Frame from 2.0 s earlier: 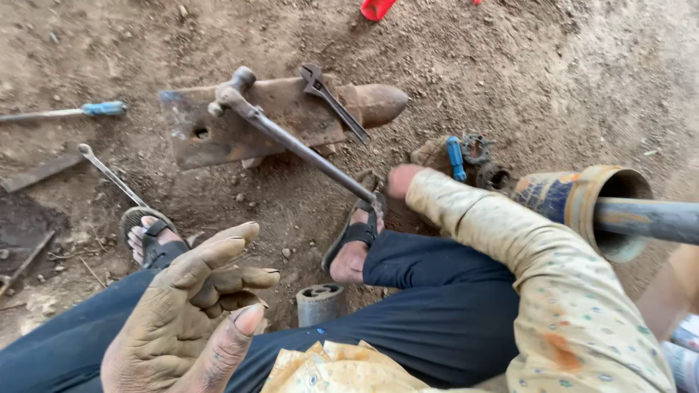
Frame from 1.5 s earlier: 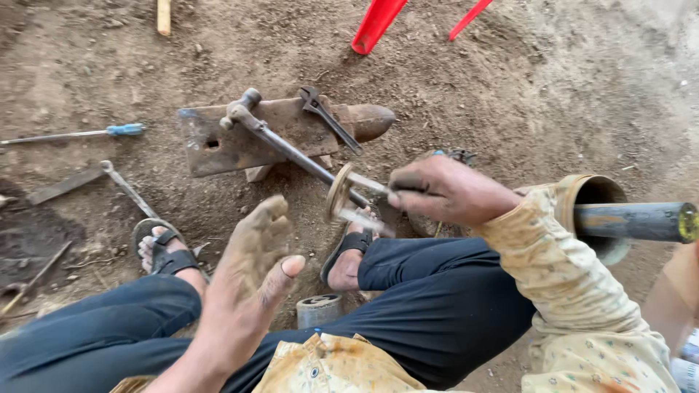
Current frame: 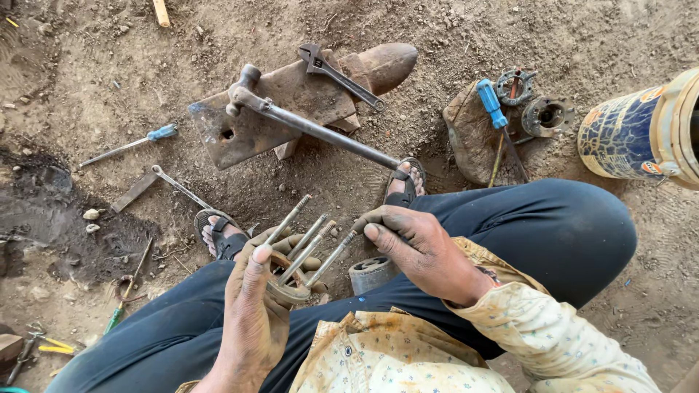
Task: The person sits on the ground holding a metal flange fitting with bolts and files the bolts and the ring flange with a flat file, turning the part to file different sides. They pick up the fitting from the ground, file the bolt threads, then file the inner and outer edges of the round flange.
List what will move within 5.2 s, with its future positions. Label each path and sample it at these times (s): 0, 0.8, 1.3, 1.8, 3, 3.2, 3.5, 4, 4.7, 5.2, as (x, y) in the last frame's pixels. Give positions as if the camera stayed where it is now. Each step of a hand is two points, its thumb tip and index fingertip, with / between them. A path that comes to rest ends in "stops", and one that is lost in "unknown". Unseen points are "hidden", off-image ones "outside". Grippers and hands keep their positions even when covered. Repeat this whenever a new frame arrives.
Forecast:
metal ring flange with four long bolts: (300, 262) (299, 263) (300, 266) (297, 267) (310, 299) (310, 300) (312, 303) (339, 321) (339, 316) (346, 313)
left hand: (260, 249)/(284, 234) (257, 248)/(290, 240) (256, 252)/(294, 242) (254, 254)/(292, 243) (327, 321)/(296, 272) (330, 323)/(284, 266) (332, 325)/(289, 275) (346, 337)/(322, 300) (348, 349)/(366, 359) (336, 326)/(318, 261)
right hand: (370, 231)/(360, 227) (363, 235)/(351, 229) (362, 250)/(351, 244) (373, 236)/(362, 223) (370, 260)/(359, 247) (370, 255)/(355, 246) (365, 260)/(352, 253) (371, 280)/(374, 271) (382, 265)/(366, 267) (378, 270)/(376, 268)

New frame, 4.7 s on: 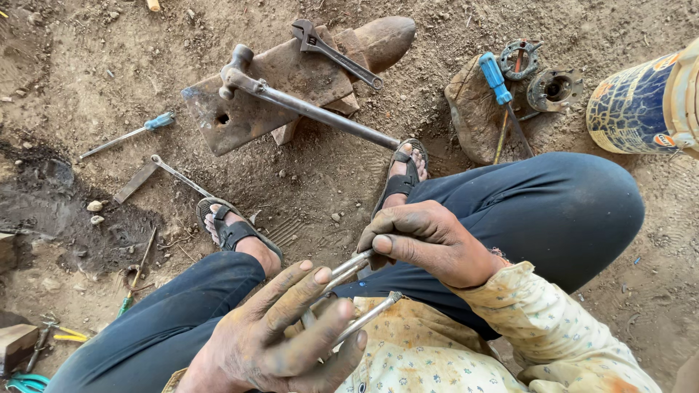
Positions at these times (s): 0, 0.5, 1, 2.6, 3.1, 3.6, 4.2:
metal ring flange with four long bolts: (336, 297) (345, 294) (316, 263) hidden hidden (297, 219) (293, 248)
orange hacksaw blade: (506, 117) (506, 117) (506, 117) (530, 126) (541, 153) (461, 163) (328, 180)
left hand: (347, 329)/(363, 339) (335, 307)/(315, 242) (313, 270)/(290, 233) unknown
right hand: (379, 245)/(364, 248) (376, 250)/(374, 248) (374, 222)/(364, 208) (515, 138)/(531, 124) (539, 169)/(541, 159) (693, 206)/(676, 191) (372, 238)/(363, 207)

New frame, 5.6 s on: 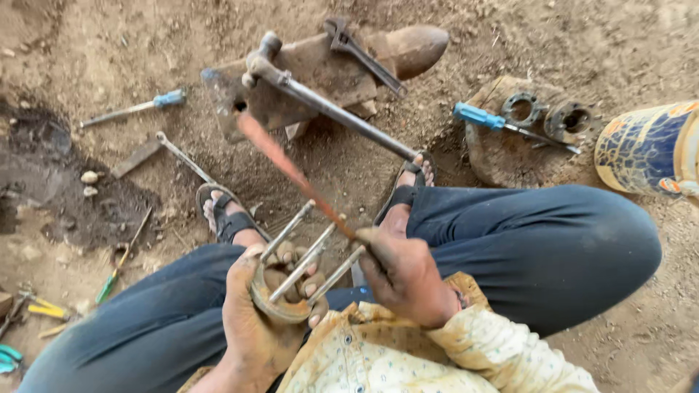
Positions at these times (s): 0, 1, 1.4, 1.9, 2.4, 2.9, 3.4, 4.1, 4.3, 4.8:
metal ring flange with four long bolts: (295, 273) (299, 277) (301, 271) (301, 267) (301, 260) (306, 264) (315, 273) (324, 283) (331, 284) (331, 286)
orange hacksaw blade: (309, 191) (289, 194) (297, 209) (379, 137) (359, 172) (326, 214) (347, 203) (363, 174) (374, 161) (384, 163)
left hand: (247, 252)/(286, 257) (246, 254)/(284, 260) (248, 249)/(290, 257) (254, 250)/(299, 252) (273, 255)/(285, 249) (287, 261)/(288, 255) (269, 251)/(301, 256) (289, 266)/(307, 267) (329, 296)/(312, 274) (357, 313)/(307, 281)
right hand: (366, 250)/(359, 235) (362, 243)/(357, 226) (362, 253)/(349, 234) (415, 194)/(410, 182) (394, 229)/(384, 226) (379, 244)/(378, 233) (396, 234)/(396, 226) (377, 239)/(381, 226) (372, 241)/(369, 232) (379, 244)/(372, 234)

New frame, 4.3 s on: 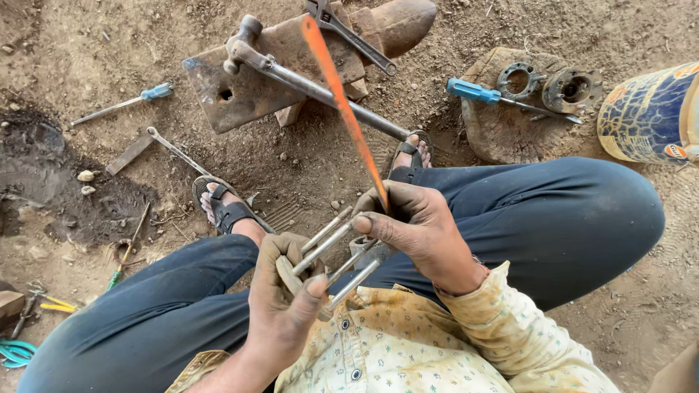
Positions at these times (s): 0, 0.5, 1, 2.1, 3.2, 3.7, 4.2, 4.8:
metal ring flange with four long bolts: (321, 269) (321, 271) (325, 273) (324, 262) (323, 262) (329, 263) (327, 256) (312, 254)
orange hacksaw blade: (358, 142) (369, 144) (369, 150) (325, 200) (331, 229) (382, 210) (359, 197) (371, 170)
left hand: (319, 281)/(304, 260) (348, 296)/(297, 267) (357, 303)/(302, 269) (348, 290)/(304, 258) (366, 300)/(306, 265) (387, 310)/(313, 267) (383, 298)/(308, 258) (324, 276)/(294, 245)
right hand: (361, 224)/(358, 215) (369, 226)/(361, 217) (372, 231)/(365, 224) (365, 222)/(366, 207) (364, 219)/(369, 205) (375, 219)/(374, 212) (373, 206)/(373, 198) (379, 197)/(372, 183)

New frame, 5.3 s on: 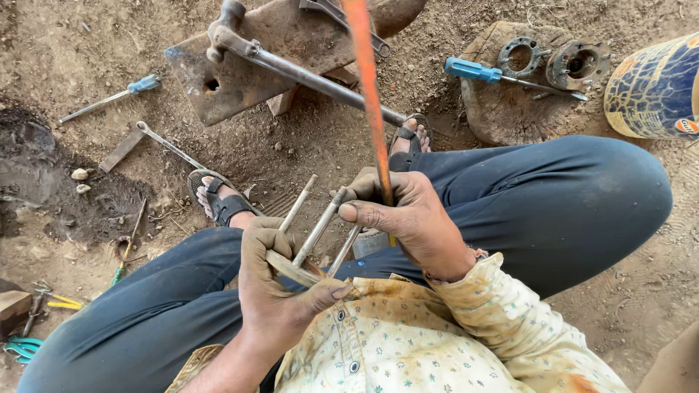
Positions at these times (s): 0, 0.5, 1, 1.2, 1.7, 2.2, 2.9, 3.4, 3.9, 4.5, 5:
metal ring flange with four long bolts: (310, 249) (316, 247) (321, 245) (318, 243) (290, 233) (290, 235) (266, 216) (313, 243) (278, 217) (241, 198) (259, 208)
orange hacksaw blade: (375, 120) (397, 116) (405, 117) (407, 117) (357, 123) (309, 177) (344, 127) (300, 211) (322, 175) (422, 218) (347, 219)
left hand: (342, 290)/(288, 252) (366, 281)/(295, 254) (363, 256)/(309, 255) (361, 251)/(311, 256) (247, 221)/(279, 209) (259, 226)/(279, 212) (280, 217)/(247, 199) (307, 267)/(301, 195) (197, 221)/(266, 156) (181, 210)/(235, 161) (218, 211)/(240, 161)
right hand: (349, 214)/(345, 204) (353, 213)/(353, 207) (362, 211)/(365, 204) (361, 209)/(364, 203) (389, 171)/(373, 153) (351, 203)/(349, 194) (369, 189)/(357, 154) (362, 218)/(359, 217) (346, 214)/(342, 242) (448, 229)/(432, 203) (366, 229)/(349, 206)

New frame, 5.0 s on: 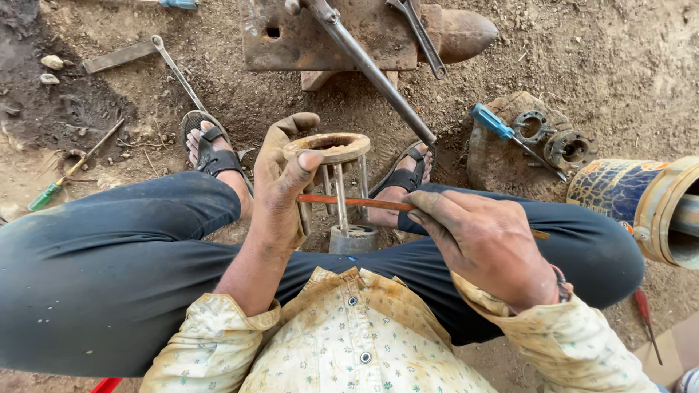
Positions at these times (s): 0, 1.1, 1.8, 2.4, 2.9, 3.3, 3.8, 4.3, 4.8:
metal ring flange with four long bolts: (330, 169) (359, 209) (354, 247) (288, 210) (343, 237) (289, 211) (323, 213) (318, 204) (341, 191)
orange hacksaw blade: (406, 207) (398, 231) (409, 249) (436, 238) (408, 237) (466, 207) (406, 201) (387, 183) (409, 190)
left hand: (310, 156)/(316, 119) (359, 196)/(366, 171) (389, 215)/(381, 204) (337, 176)/(339, 160) (379, 204)/(369, 184) (323, 160)/(324, 146) (341, 166)/(347, 163) (341, 164)/(337, 151) (347, 181)/(347, 140)
right hand: (422, 222)/(413, 197) (391, 240)/(384, 223) (401, 265)/(403, 248) (438, 251)/(432, 233) (401, 264)/(399, 238) (477, 215)/(479, 204) (400, 238)/(387, 225) (393, 229)/(379, 226) (402, 219)/(387, 230)

